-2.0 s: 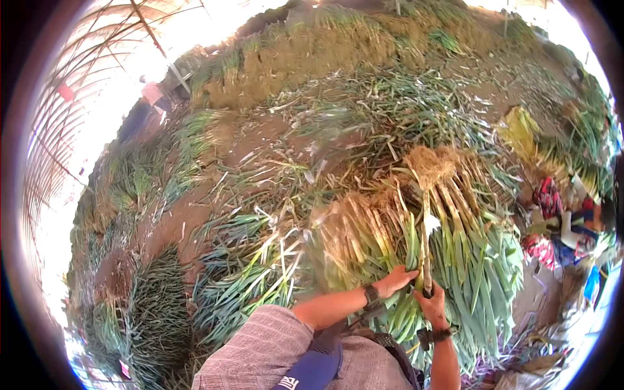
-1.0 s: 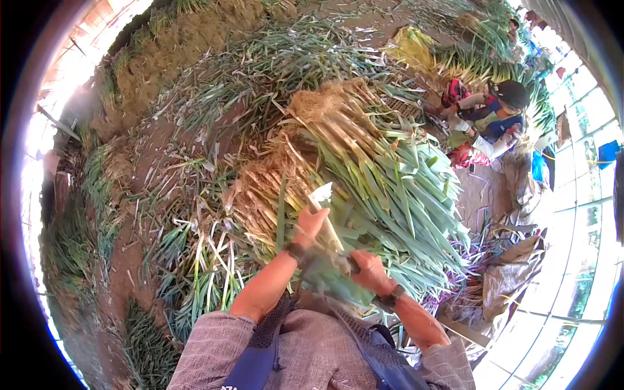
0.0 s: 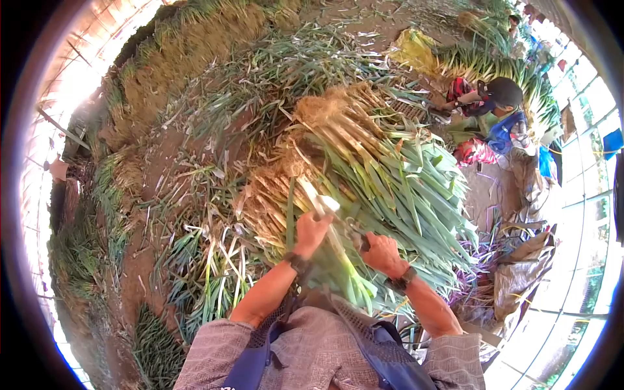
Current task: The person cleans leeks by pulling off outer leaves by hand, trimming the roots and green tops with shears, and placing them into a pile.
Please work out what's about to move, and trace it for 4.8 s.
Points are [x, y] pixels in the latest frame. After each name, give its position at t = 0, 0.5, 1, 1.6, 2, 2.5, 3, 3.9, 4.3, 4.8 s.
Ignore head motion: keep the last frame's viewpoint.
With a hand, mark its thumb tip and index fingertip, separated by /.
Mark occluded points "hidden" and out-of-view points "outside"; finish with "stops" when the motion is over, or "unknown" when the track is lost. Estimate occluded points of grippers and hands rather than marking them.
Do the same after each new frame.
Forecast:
black-handled metal trimming tool: [353, 235] [353, 240] [361, 261] [334, 228] [330, 238] [336, 243] [327, 240] [346, 206] [340, 196] [356, 210]
leek with white stalk and green leaves: [330, 232] [319, 231] [305, 229] [296, 242] [297, 237] [294, 243] [280, 231] hidden hidden hidden
loose green leek leaf: hidden hidden hidden hidden hidden hidden hidden hidden [309, 191] [325, 186]
left hand: [331, 211]/[326, 215] [315, 208]/[310, 213] [283, 186]/[290, 187] [265, 194]/[291, 217] [297, 199]/[306, 209] [275, 195]/[292, 221] [256, 194]/[276, 199] [246, 259]/[243, 260] [309, 204]/[307, 205] [326, 201]/[328, 190]
right hand: [361, 243]/[367, 239] [357, 248]/[364, 243] [366, 268]/[372, 267] [340, 234]/[346, 230] [329, 242]/[335, 226] [343, 247]/[341, 233] [332, 247]/[331, 232] [349, 216]/[355, 212] [339, 209]/[343, 207] [354, 217]/[357, 212]

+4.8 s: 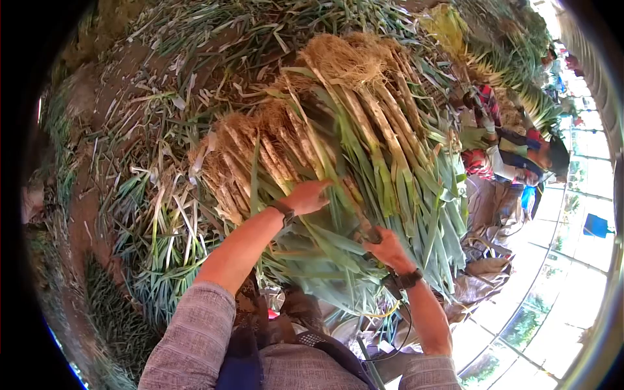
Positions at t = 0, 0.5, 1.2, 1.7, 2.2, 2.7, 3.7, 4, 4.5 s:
black-handled metal trimming tool: [367, 227] [371, 241] [376, 258] [368, 266] [378, 262] [368, 294] [330, 256] [322, 245] [337, 256]
long leek with fanned green leaves: [285, 185] [285, 185] [285, 185] [285, 185] [311, 216] [322, 240] [312, 254] stops
thick leek with long green leaves: [329, 174] [329, 174] [343, 207] [344, 231] stops
loose green leek leaf: [329, 175] [225, 113] hidden hidden hidden hidden hidden hidden hidden
left hand: [326, 198]/[331, 180] [222, 142]/[217, 128] [346, 202]/[325, 193] [348, 223]/[341, 220] [322, 214]/[320, 214] [319, 227]/[331, 233] [315, 265]/[319, 263] [312, 267]/[318, 269] [309, 261]/[317, 267]
right hand: [364, 239]/[366, 229] [372, 261]/[373, 251] [379, 287]/[383, 273] [374, 280]/[377, 268] [378, 277]/[383, 264] [373, 306]/[379, 295] [338, 268]/[342, 258] [332, 256]/[334, 242] [338, 273]/[342, 259]

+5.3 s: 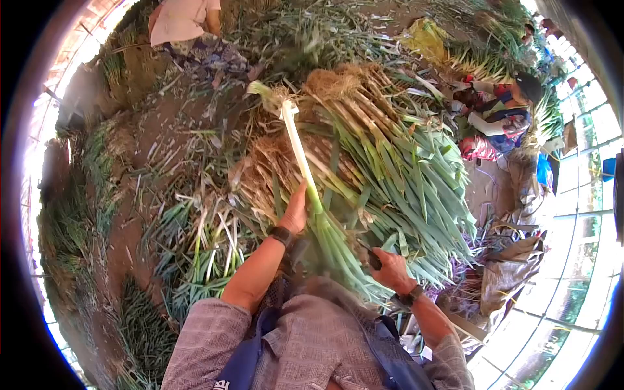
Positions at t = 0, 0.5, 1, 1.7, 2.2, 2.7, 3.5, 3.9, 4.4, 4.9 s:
black-handled metal trimming tool: [364, 252] [359, 224] [344, 221] [322, 222] [306, 213] [353, 205] [337, 168] [383, 225] [398, 232] [381, 266]
long leek with fanned green leaves: [316, 203] [321, 197] [317, 210] [301, 240] [298, 246] [220, 221] hidden hidden hidden hidden
thick leek with long green leaves: [347, 193] [347, 193] [347, 193] [347, 193] [347, 193] [347, 193] [347, 193] [347, 193] [340, 180] [323, 216]
left hand: [306, 177]/[316, 183] [316, 178]/[326, 181] [312, 200]/[324, 200] [301, 238]/[308, 231] [291, 244]/[294, 240] [201, 200]/[207, 202] [245, 229]/[246, 234] [326, 196]/[325, 197] [348, 183]/[346, 186] [327, 210]/[328, 214]
right hand: [370, 263]/[371, 253] [362, 236]/[367, 224] [350, 230]/[349, 215] [328, 230]/[325, 220] [311, 219]/[313, 212] [357, 214]/[362, 210] [340, 180]/[344, 176] [394, 236]/[397, 232] [399, 247]/[404, 244] [389, 276]/[390, 269]

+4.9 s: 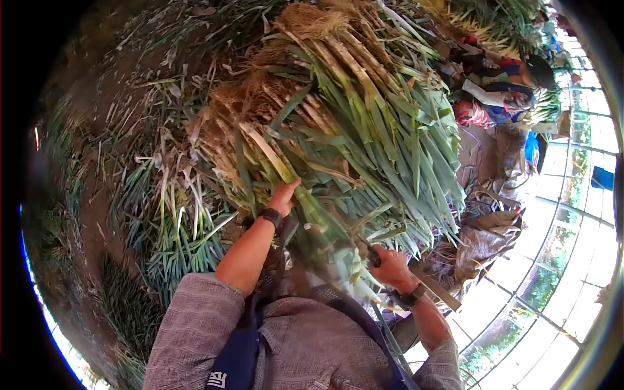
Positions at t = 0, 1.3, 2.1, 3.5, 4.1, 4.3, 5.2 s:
black-handled metal trimming tool: [364, 248] [336, 219] [336, 200] [348, 193] [311, 191] [298, 181] [305, 178]
thick leek with long green leaves: [295, 187] [289, 171] [299, 178] [232, 210] [103, 261] [115, 270] hidden
left hand: [300, 175]/[301, 177] [280, 170]/[296, 169] [301, 181]/[307, 182] [233, 201]/[238, 203] [78, 236]/[83, 242] [90, 244]/[90, 251] [272, 175]/[267, 172]
right hand: [372, 261]/[373, 252] [339, 231]/[343, 219] [337, 211]/[342, 193] [356, 211]/[354, 202] [318, 204]/[321, 194] [303, 193]/[306, 184] [305, 191]/[309, 180]

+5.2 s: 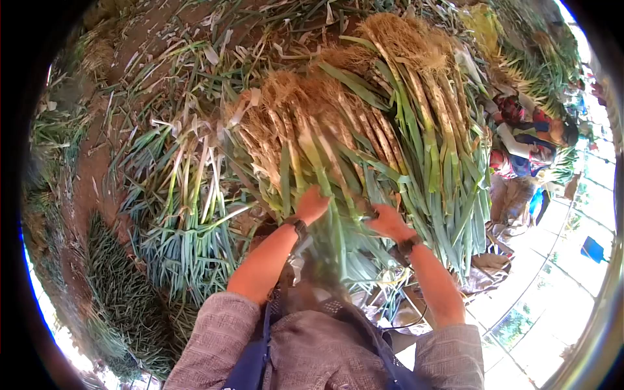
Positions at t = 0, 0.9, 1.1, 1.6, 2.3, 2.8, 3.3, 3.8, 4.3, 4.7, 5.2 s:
black-handled metal trimming tool: [366, 209] [376, 248] [365, 248] [388, 260] [405, 251] [399, 279] [403, 277] [405, 271] [410, 271] [420, 276] [398, 276]
rooted leek with pale green stalk: [323, 185] [340, 204] [334, 202] [359, 223] [382, 248] [382, 249] [398, 262] [385, 262] [386, 262] [379, 265] [374, 265]
left hand: [327, 193]/[319, 187] [307, 182]/[299, 175] [328, 181]/[322, 179] [363, 229]/[356, 229] [382, 239]/[381, 231] [380, 227]/[375, 213] [395, 223]/[388, 206] [388, 226]/[372, 213] [381, 230]/[369, 228] [371, 235]/[370, 227] [364, 224]/[365, 214]
right hand: [364, 223]/[368, 210] [377, 263]/[382, 250] [370, 259]/[372, 248] [389, 273]/[394, 260] [405, 262]/[409, 251] [401, 291]/[405, 279] [404, 291]/[410, 280] [408, 279]/[414, 266] [411, 281]/[413, 269] [418, 287]/[424, 274] [401, 285]/[406, 273]

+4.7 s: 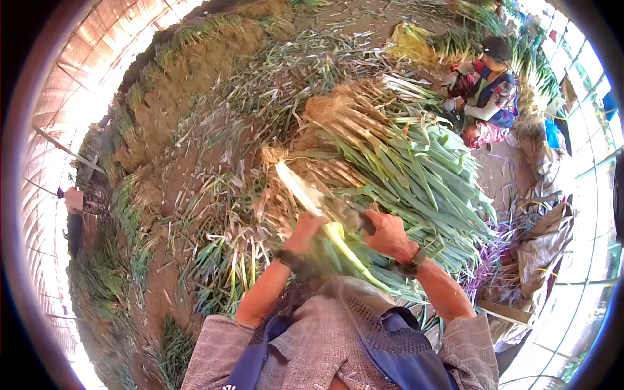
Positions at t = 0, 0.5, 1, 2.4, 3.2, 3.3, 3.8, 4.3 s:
black-handled metal trimming tool: [357, 218] [355, 234] [348, 226] [360, 232] [328, 241] [334, 237] [357, 246] [379, 272]
rooted leek with pale green stalk: [328, 226] [311, 218] [312, 213] [180, 247] hidden hidden hidden hidden
slender leek with muddy stalk: hidden hidden hidden [294, 225] [290, 224] [292, 223] [309, 207] [340, 243]
left hand: [325, 217]/[327, 215] [307, 205]/[311, 203] [302, 202]/[307, 200] [139, 228]/[144, 228] [302, 232]/[300, 233] [304, 231]/[301, 231] [324, 213]/[330, 215] [355, 254]/[359, 253]
right hand: [364, 229]/[363, 217] [364, 241]/[361, 230] [354, 234]/[355, 222] [368, 236]/[369, 232] [332, 244]/[338, 238] [334, 245]/[340, 239] [356, 255]/[362, 246] [389, 283]/[394, 278]

